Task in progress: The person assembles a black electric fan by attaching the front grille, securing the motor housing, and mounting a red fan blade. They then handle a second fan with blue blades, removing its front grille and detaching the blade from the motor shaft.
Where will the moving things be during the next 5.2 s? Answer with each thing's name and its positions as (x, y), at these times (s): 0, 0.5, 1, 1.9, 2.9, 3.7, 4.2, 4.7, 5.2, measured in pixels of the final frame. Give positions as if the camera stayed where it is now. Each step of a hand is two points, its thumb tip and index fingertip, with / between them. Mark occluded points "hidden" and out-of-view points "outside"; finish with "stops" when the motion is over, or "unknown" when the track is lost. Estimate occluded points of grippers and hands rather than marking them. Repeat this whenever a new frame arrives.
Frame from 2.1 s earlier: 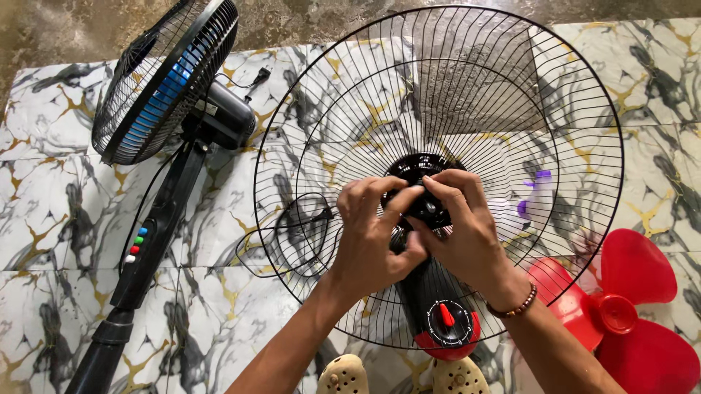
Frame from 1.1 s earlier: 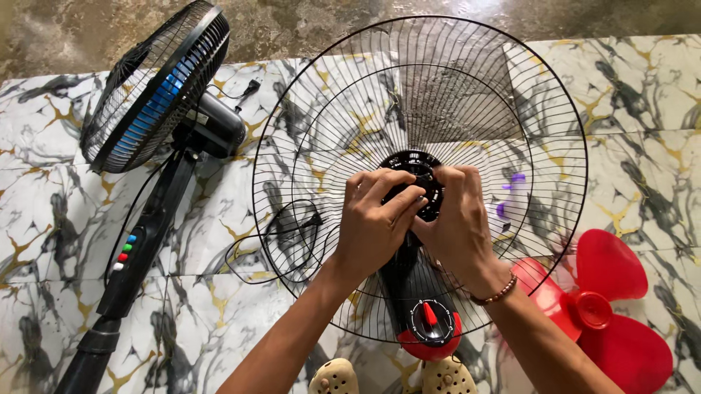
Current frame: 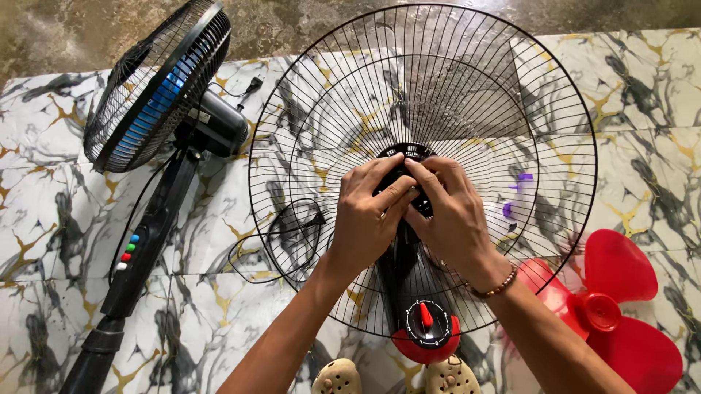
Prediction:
black wire fan grille: (421, 173) (425, 175) (428, 172) (428, 172) (428, 174) (436, 177) (430, 175) stops
left hand: (412, 196)/(411, 178) (420, 196)/(416, 180) (421, 195)/(418, 177) (419, 198)/(420, 182) (409, 208)/(409, 181) (424, 207)/(423, 192) (416, 202)/(416, 187) (404, 203)/(413, 186) (406, 217)/(408, 189)
right hand: (405, 207)/(415, 161) (406, 222)/(435, 173) (415, 206)/(421, 166) (410, 197)/(442, 170) (401, 200)/(439, 172) (411, 204)/(438, 181) (416, 213)/(427, 168) (407, 210)/(417, 163) (402, 209)/(423, 171)

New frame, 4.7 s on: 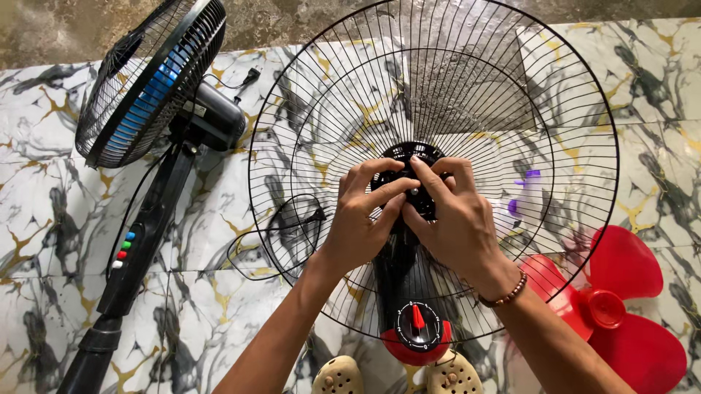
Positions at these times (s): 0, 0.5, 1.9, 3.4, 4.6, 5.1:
black and red desk fan body: (406, 287) (413, 287) (413, 289) (404, 291) (409, 288) (387, 290)
black wire fan grille: (430, 171) (431, 172) (416, 175) (412, 172) (406, 173) (395, 173)
black grille lock nut: (416, 185) (419, 191) (406, 191) (401, 192) (400, 191) (390, 190)
left hand: (404, 199)/(413, 182) (406, 213)/(408, 185) (407, 197)/(404, 185) (403, 201)/(401, 190) (404, 199)/(403, 186) (401, 195)/(391, 188)
right hand: (407, 206)/(418, 158) (403, 205)/(423, 166) (403, 221)/(427, 176) (403, 210)/(412, 172) (407, 212)/(393, 163) (399, 210)/(397, 166)

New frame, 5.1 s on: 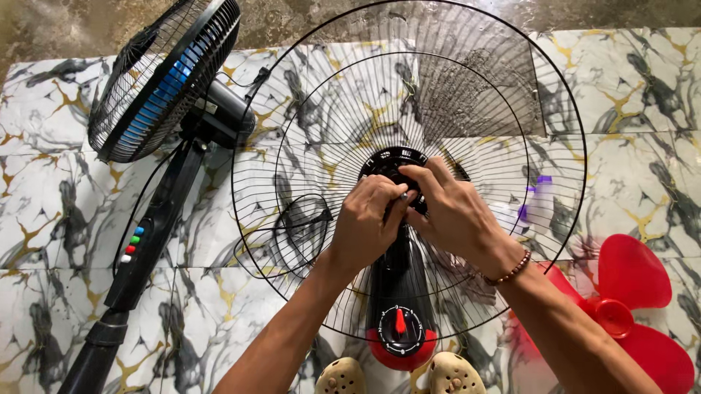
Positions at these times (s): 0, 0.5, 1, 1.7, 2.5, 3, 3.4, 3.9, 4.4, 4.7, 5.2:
black and red desk fan body: (396, 290) (409, 289) (388, 288) (397, 292) (392, 293) (397, 292) (390, 291) (395, 293) (385, 291) (391, 291) (403, 262)
black wire fan grille: (406, 174) (412, 176) (411, 175) (413, 177) (411, 179) (405, 177) (404, 176) (407, 179) (407, 176) (411, 174) (407, 137)
black grille lock nut: (401, 192) (403, 193) (400, 197) (400, 200) (398, 200) (392, 198) (391, 199) (393, 198) (394, 198) (398, 191) (392, 142)
left hand: (412, 196)/(403, 189) (413, 198)/(403, 194) (411, 204)/(402, 199) (410, 203)/(403, 201) (413, 208)/(402, 206) (404, 201)/(392, 201) (404, 203)/(389, 206) (403, 198)/(389, 203) (405, 204)/(390, 206) (415, 195)/(402, 191) (294, 194)/(296, 180)
right hand: (409, 212)/(409, 168) (408, 215)/(415, 170) (409, 219)/(407, 174) (411, 219)/(410, 176) (407, 219)/(416, 183) (404, 221)/(401, 176) (400, 223)/(413, 190) (403, 221)/(395, 175) (403, 221)/(404, 176) (405, 219)/(407, 169) (405, 175)/(411, 134)

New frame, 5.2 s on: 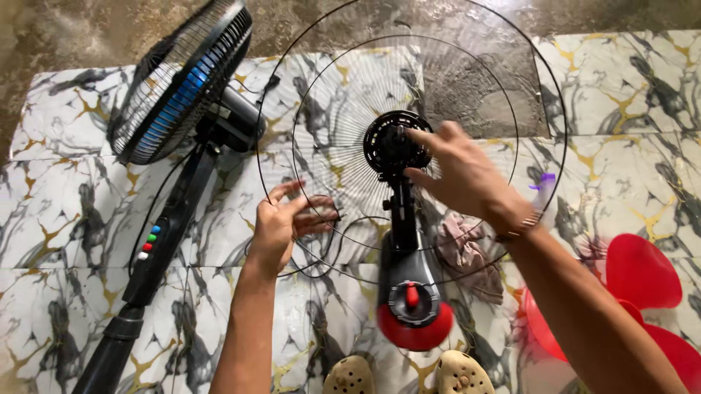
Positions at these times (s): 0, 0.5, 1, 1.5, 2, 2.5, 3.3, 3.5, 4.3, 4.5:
black and red desk fan body: (407, 257) (407, 226) (364, 250) (377, 251) (377, 251) (377, 251) (377, 251) (377, 251) (377, 251) (380, 279)
black wire fan grille: (411, 137) (368, 126) (354, 153) (367, 164) (367, 164) (367, 164) (367, 164) (367, 164) (367, 164) (361, 165)
black grille lock nut: (396, 142) (363, 152) stops
red three-blade fan propeller: (624, 317) (624, 317) (624, 317) (624, 317) (624, 317) (592, 299) outside (589, 144) (451, 129) (423, 160)
left hand: (301, 192)/(303, 179) (284, 190)/(290, 182) (275, 148)/(224, 145) (530, 283)/(530, 249) (569, 331)/(578, 303) (555, 297)/(545, 270) (568, 206)/(532, 172) (483, 174)/(478, 173) (356, 145)/(325, 128) (308, 182)/(277, 153)
right hand: (409, 174)/(415, 134) (428, 238)/(414, 227) (382, 248)/(372, 245) (462, 286)/(459, 259) (585, 323)/(597, 326) (558, 321)/(559, 319) (639, 260)/(654, 261) (559, 213)/(563, 222) (438, 148)/(459, 114) (414, 178)/(426, 142)

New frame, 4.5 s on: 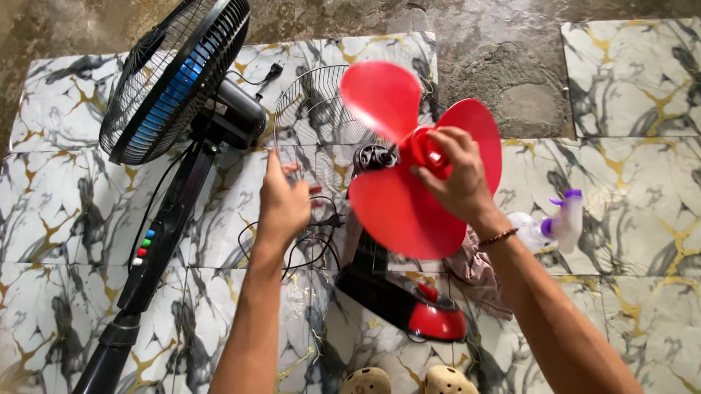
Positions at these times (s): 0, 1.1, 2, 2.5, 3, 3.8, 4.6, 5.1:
black and red desk fan body: (378, 274) (346, 325) stops
black wire fan grille: (361, 153) (380, 225) stops
red three-blade fan propeller: (427, 151) (403, 200) (407, 205) (426, 190) (411, 200) (405, 204) stops
black blade cap knob: hidden hidden hidden hidden hidden hidden (542, 233) (541, 258)
left hand: (303, 173)/(271, 141) (367, 208)/(343, 162) (394, 200)/(393, 173) (380, 187)/(389, 186) (361, 221)/(359, 221) (477, 269)/(486, 247) (525, 282)/(538, 252) (535, 276)/(534, 236)
right hand: (418, 168)/(431, 130) (397, 221)/(408, 184) (400, 227)/(411, 189) (433, 212)/(430, 180) (411, 223)/(414, 181) (486, 240)/(500, 244) (534, 249)/(539, 228) (556, 258)/(544, 254)

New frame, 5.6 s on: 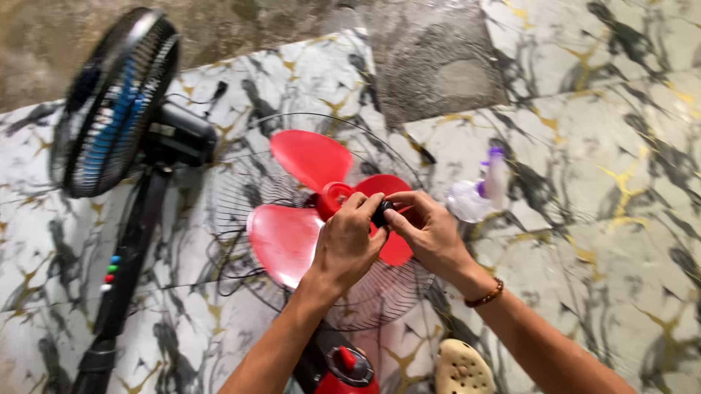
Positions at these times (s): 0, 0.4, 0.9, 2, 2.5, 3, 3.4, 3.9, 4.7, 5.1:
black blade cap knob: (383, 212) (356, 189) (340, 202) (335, 206) (338, 203) stops
left hand: (388, 228)/(384, 200) (335, 249)/(334, 198) (337, 262)/(326, 212) (334, 263)/(321, 205) (336, 264)/(321, 205) (339, 263)/(322, 204) (338, 262)/(323, 206) (336, 262)/(323, 207) stops
right hand: (389, 220)/(389, 203) (357, 201)/(354, 179) (350, 215)/(333, 193) (343, 220)/(337, 209) (343, 225)/(336, 200) (339, 209)/(339, 189) (345, 215)/(338, 194) (343, 221)/(340, 199) (345, 212)/(350, 208) (342, 216)/(352, 198)

